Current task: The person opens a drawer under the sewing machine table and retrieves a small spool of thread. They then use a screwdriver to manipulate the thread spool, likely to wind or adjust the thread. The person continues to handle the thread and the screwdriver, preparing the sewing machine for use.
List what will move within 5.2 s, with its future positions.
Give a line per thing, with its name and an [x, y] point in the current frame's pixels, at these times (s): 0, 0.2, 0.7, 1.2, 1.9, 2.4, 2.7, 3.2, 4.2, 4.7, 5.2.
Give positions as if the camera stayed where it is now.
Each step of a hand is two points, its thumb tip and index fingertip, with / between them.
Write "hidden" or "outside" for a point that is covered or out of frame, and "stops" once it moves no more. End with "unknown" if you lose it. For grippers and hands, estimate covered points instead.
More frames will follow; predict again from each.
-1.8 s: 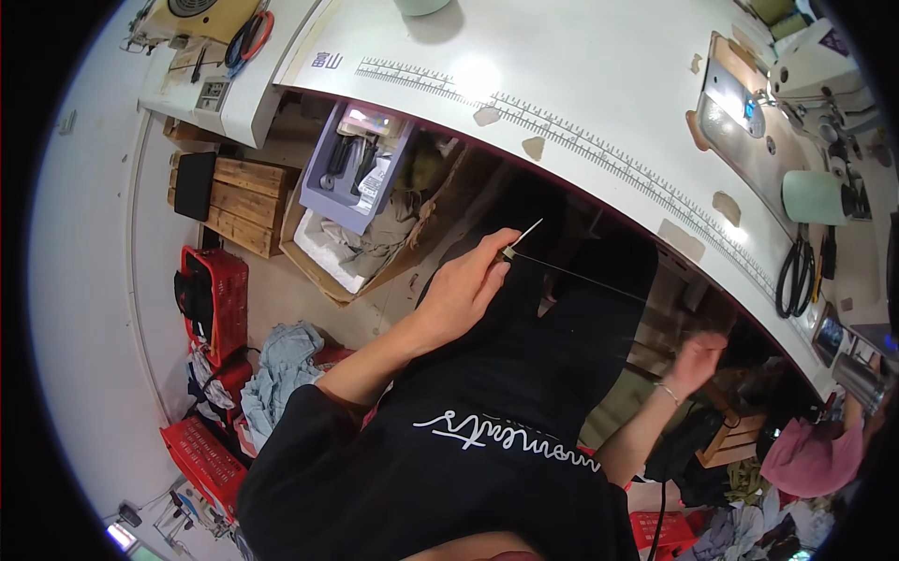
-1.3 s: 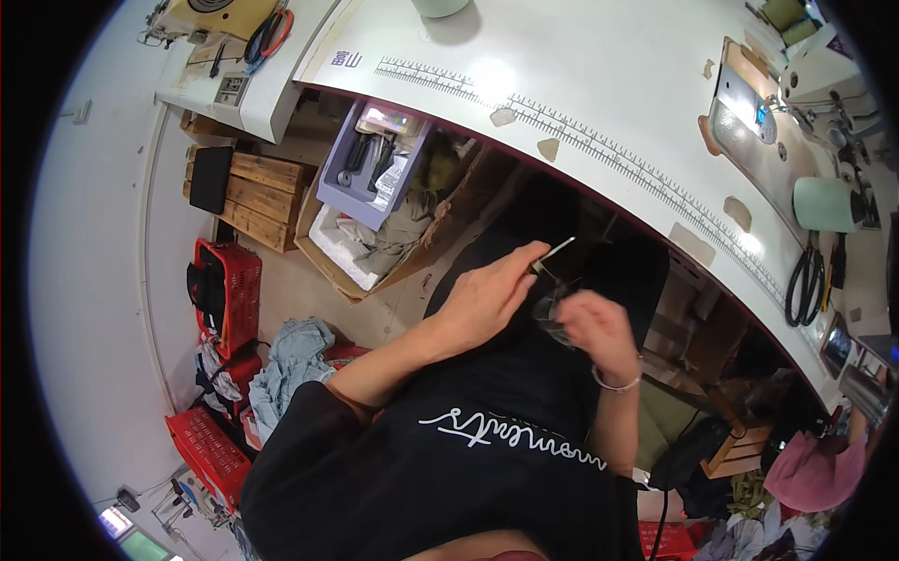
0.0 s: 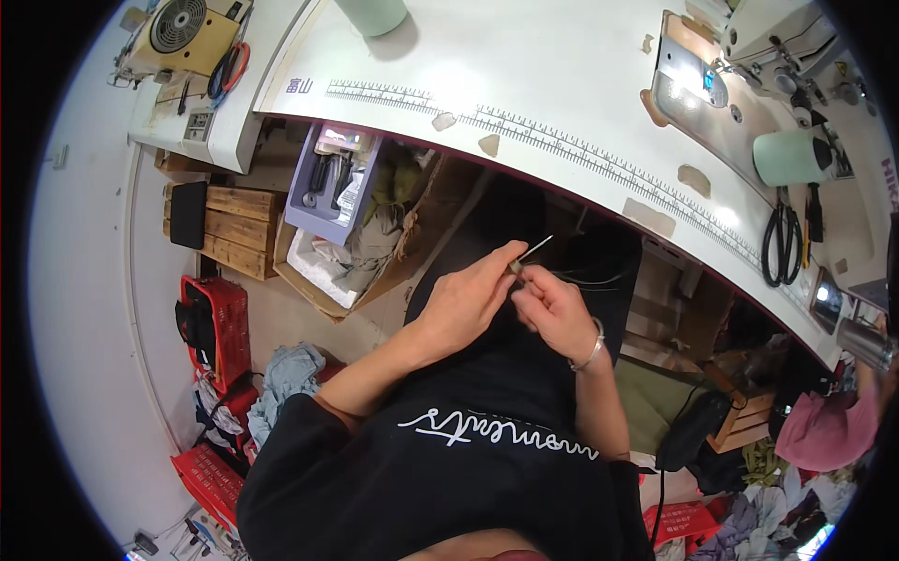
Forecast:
small screwdriver with a thread bobbin on its shaft: [524, 258] [494, 246] [525, 254] [515, 251] [526, 258] [499, 241] [526, 256] [513, 248] [497, 240] [527, 251] [501, 238]
bundle of loose green thread: [573, 279] [623, 291] [566, 274] [614, 292] [666, 312] [692, 322] [566, 267] [624, 288] [565, 277] [596, 260] [672, 293]
left hand: [505, 278]/[517, 243] [483, 269]/[491, 234] [505, 275]/[518, 239] [502, 272]/[512, 237] [508, 277]/[519, 241] [484, 264]/[494, 228] [506, 276]/[517, 238] [499, 270]/[510, 232] [485, 262]/[494, 223] [508, 270]/[521, 232] [490, 257]/[500, 221]
right hand: [536, 290]/[527, 276] [692, 311]/[690, 305] [532, 301]/[523, 286] [651, 281]/[644, 254] [626, 282]/[616, 256] [724, 331]/[726, 312] [536, 291]/[530, 283] [667, 288]/[652, 264] [637, 295]/[629, 293] [552, 288]/[543, 268] [703, 310]/[701, 290]

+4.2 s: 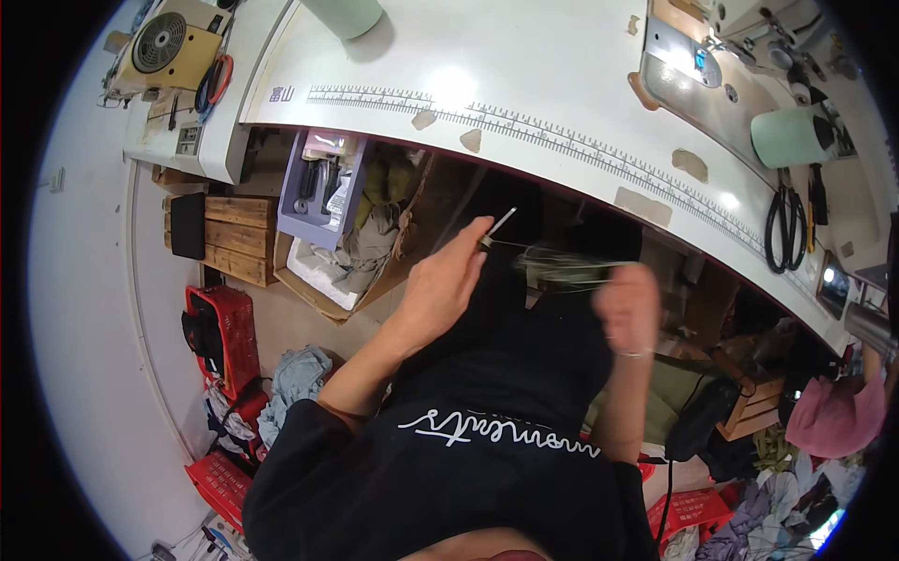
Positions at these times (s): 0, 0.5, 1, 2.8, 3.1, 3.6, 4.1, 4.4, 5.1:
small screwdriver with a thread bobbin on its shaft: [492, 234] [522, 245] [495, 232] [471, 223] [526, 243] [473, 226] [506, 218] [558, 235] [584, 243]
bundle of loose green thread: [565, 269] [596, 251] [677, 283] [676, 287] [614, 252] [687, 331] [636, 300] [713, 320] [698, 328]
left hand: [480, 257]/[487, 217] [503, 264]/[515, 225] [485, 252]/[493, 215] [466, 248]/[473, 209] [506, 265]/[518, 225] [463, 248]/[470, 211] [493, 235]/[510, 203] [542, 248]/[564, 221] [569, 255]/[591, 229]
right hand: [640, 286]/[631, 285] [550, 281]/[541, 261] [708, 300]/[706, 279] [698, 304]/[698, 292] [614, 282]/[602, 256] [731, 338]/[733, 325] [689, 321]/[680, 319] [695, 323]/[699, 301] [663, 307]/[668, 280]

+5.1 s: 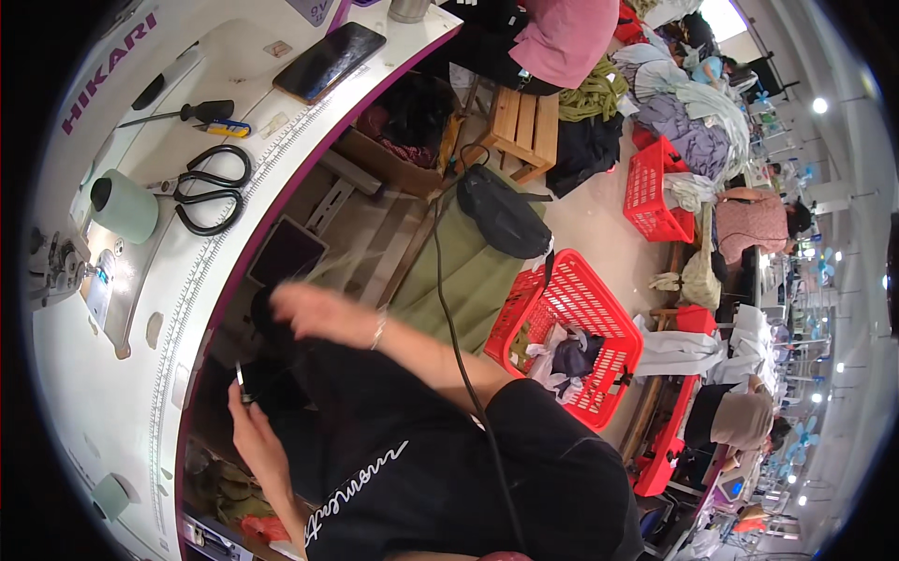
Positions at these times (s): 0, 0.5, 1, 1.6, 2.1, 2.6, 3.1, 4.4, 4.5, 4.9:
small screwdriver with a thread bobbin on its shaft: [243, 388] [213, 416] [214, 405] [224, 384] [259, 367] [216, 382] [207, 396] [218, 380] [206, 401] [260, 367]
bundle of loose green thread: [337, 266] [394, 222] [349, 276] [313, 380] [288, 324] [378, 265] [401, 278] [331, 349] [416, 260] [292, 348]
left hand: [251, 405]/[233, 381] [224, 429]/[208, 409] [223, 420]/[207, 399] [232, 405]/[218, 381] [261, 381]/[251, 352] [227, 400]/[211, 377] [216, 411]/[199, 389] [227, 400]/[213, 378] [210, 415]/[194, 395] [261, 385]/[250, 356]
right hand: [297, 323]/[280, 306] [401, 225]/[395, 217] [371, 253]/[367, 253] [301, 357]/[300, 362] [268, 375]/[262, 377] [375, 269]/[367, 252] [427, 249]/[420, 243] [346, 323]/[342, 330] [426, 261]/[422, 260] [283, 365]/[276, 363]

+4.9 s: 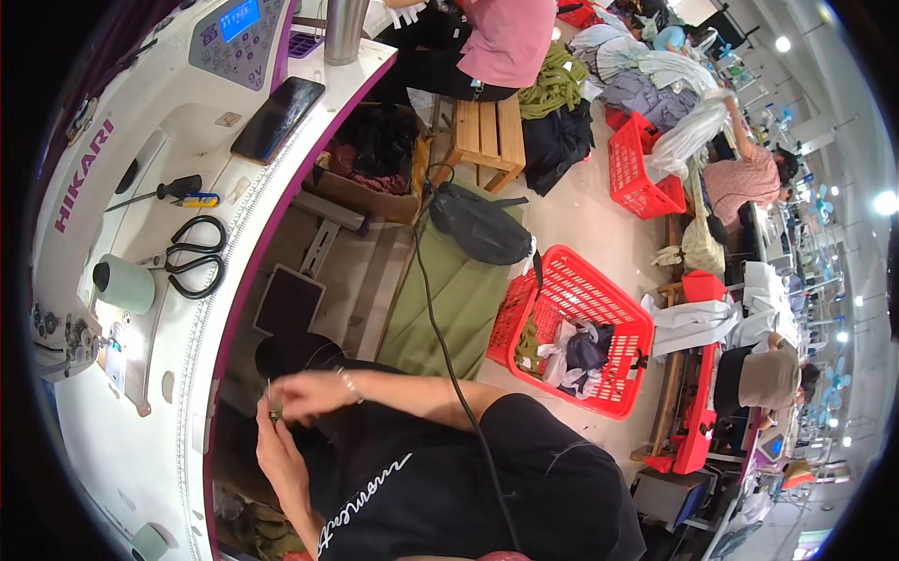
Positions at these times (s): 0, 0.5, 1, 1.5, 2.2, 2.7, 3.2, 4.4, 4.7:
small screwdriver with a thread bobbin on its shaft: [271, 407] [235, 434] [226, 435] [272, 397] [275, 395] [264, 405] [226, 421] [240, 426] [251, 423]
bundle of loose green thread: [298, 386] [388, 277] [386, 298] [315, 435] [324, 432] [323, 335] [461, 278] [342, 353] [382, 291]
left hand: [274, 423]/[261, 398] [245, 446]/[229, 427] [238, 450]/[223, 432] [273, 418]/[261, 392] [275, 417]/[263, 389] [270, 425]/[256, 401] [236, 434]/[222, 415] [248, 441]/[233, 421] [257, 437]/[242, 415]
right hand: [292, 402]/[286, 402] [393, 279]/[379, 273] [406, 290]/[403, 292] [301, 414]/[303, 422] [311, 402]/[313, 409] [334, 342]/[319, 340] [462, 267]/[452, 264] [374, 320]/[373, 329] [390, 292]/[379, 285]

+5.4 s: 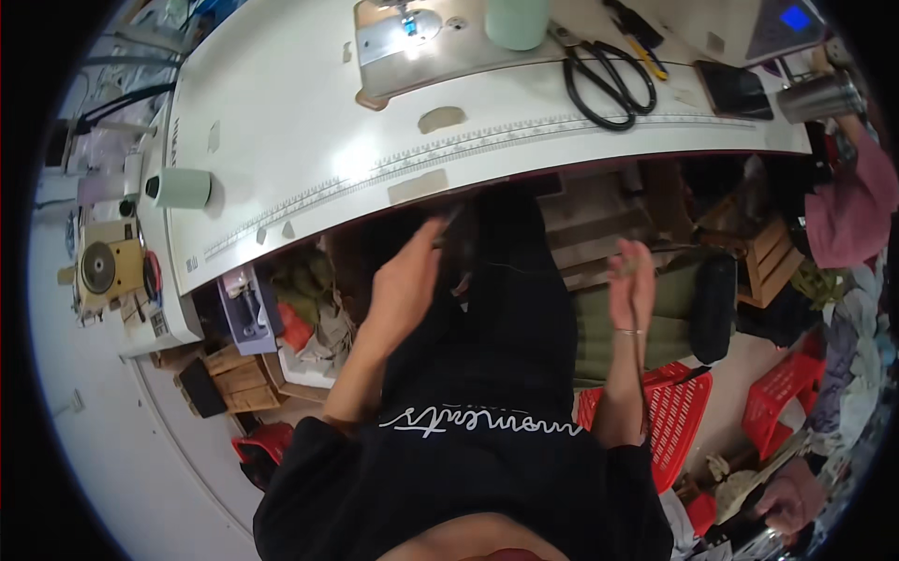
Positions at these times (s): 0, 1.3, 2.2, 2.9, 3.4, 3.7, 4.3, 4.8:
small screwdriver with a thread bobbin on its shaft: [444, 231] [428, 225] [395, 235] [382, 240] [386, 242] [397, 247] [374, 249] [387, 245]
bundle of loose green thread: [628, 264] [557, 277] [624, 242] [659, 244] [507, 246] [624, 222] [666, 250] [505, 250]
left hand: [433, 254]/[434, 219] [423, 251]/[424, 215] [393, 257]/[388, 224] [381, 263]/[375, 233] [385, 266]/[378, 234] [395, 269]/[388, 236] [375, 269]/[369, 240] [387, 269]/[379, 237]
right hand: [644, 263]/[633, 249] [589, 268]/[580, 277] [640, 234]/[630, 234] [668, 232]/[664, 216] [546, 240]/[540, 243] [640, 223]/[628, 210] [673, 236]/[667, 222] [547, 244]/[541, 245]

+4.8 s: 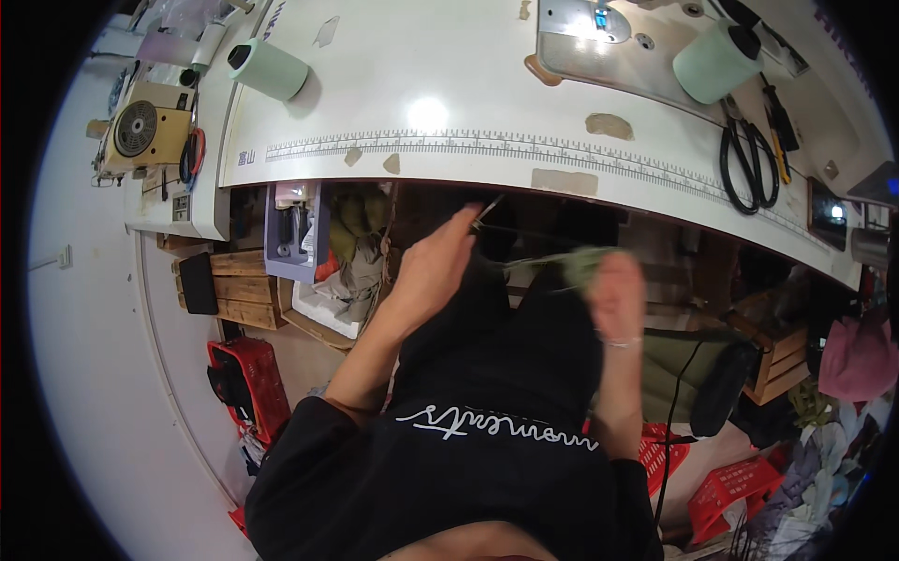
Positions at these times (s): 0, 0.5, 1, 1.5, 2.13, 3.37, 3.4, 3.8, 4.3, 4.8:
small screwdriver with a thread bobbin on its shaft: [482, 217] [520, 240] [484, 227] [452, 212] [468, 211] [507, 229] [496, 226] [502, 235] [465, 224] [496, 233]
bundle of loose green thread: [583, 266] [552, 238] [678, 261] [703, 283] [643, 271] [509, 308] [521, 312] [666, 278] [695, 293] [514, 307]
left hand: [471, 241]/[477, 206] [501, 259]/[512, 224] [473, 247]/[478, 213] [446, 236]/[448, 201] [457, 234]/[459, 198] [493, 255]/[501, 218] [483, 251]/[490, 213] [491, 258]/[499, 222] [457, 247]/[460, 212] [481, 255]/[488, 219]
right hand: [623, 277]/[619, 276] [537, 276]/[527, 259] [690, 271]/[683, 250] [712, 301]/[712, 289] [671, 284]/[666, 285] [544, 279]/[535, 273] [572, 272]/[564, 268] [682, 290]/[676, 265] [708, 303]/[707, 291] [565, 276]/[552, 268]

